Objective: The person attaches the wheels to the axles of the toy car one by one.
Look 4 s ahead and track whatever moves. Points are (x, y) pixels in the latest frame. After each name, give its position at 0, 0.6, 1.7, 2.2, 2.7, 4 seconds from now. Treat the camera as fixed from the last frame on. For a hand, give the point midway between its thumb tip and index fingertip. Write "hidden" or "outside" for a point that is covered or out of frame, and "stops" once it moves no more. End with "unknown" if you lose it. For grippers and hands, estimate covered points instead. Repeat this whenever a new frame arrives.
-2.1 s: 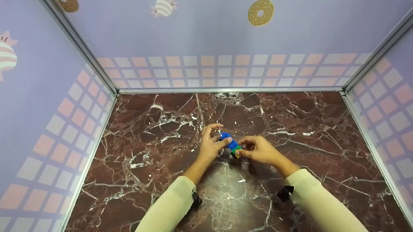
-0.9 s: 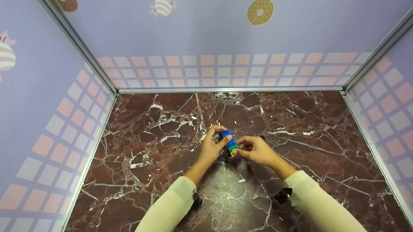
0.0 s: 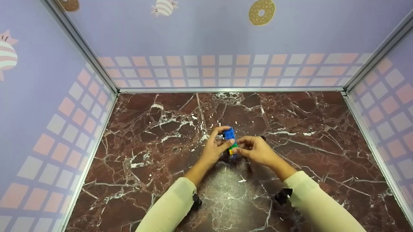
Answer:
right hand: (232, 145) (233, 144) (249, 143) (256, 141) (257, 139) (259, 137)

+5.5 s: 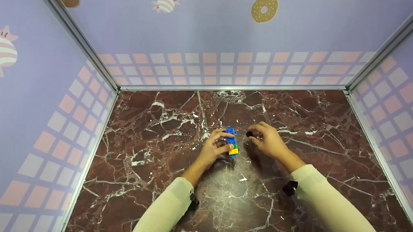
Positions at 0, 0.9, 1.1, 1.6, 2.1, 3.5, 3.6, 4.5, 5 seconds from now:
small black toy wheel: (249, 134) (243, 134) (242, 134) stops
right hand: (247, 132) (240, 131) (239, 132) stops

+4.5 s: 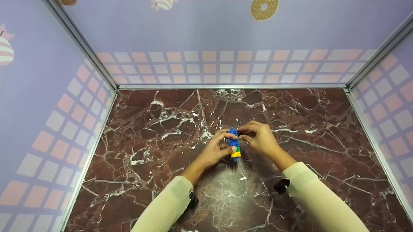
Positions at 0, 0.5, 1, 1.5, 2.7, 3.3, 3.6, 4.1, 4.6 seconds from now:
right hand: (237, 131) (236, 132) (236, 132) (236, 132) (237, 131) (237, 132) (237, 132) (237, 131) (245, 130)

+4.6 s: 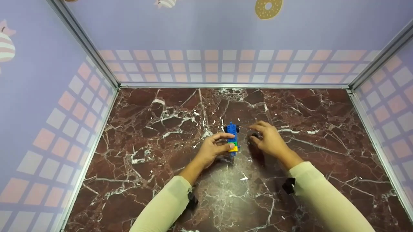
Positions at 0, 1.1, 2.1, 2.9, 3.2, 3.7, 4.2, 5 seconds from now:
small black toy wheel: (255, 135) (255, 140) (250, 141) (244, 143) (242, 143) stops
right hand: (247, 130) (252, 138) (246, 139) (240, 142) stops

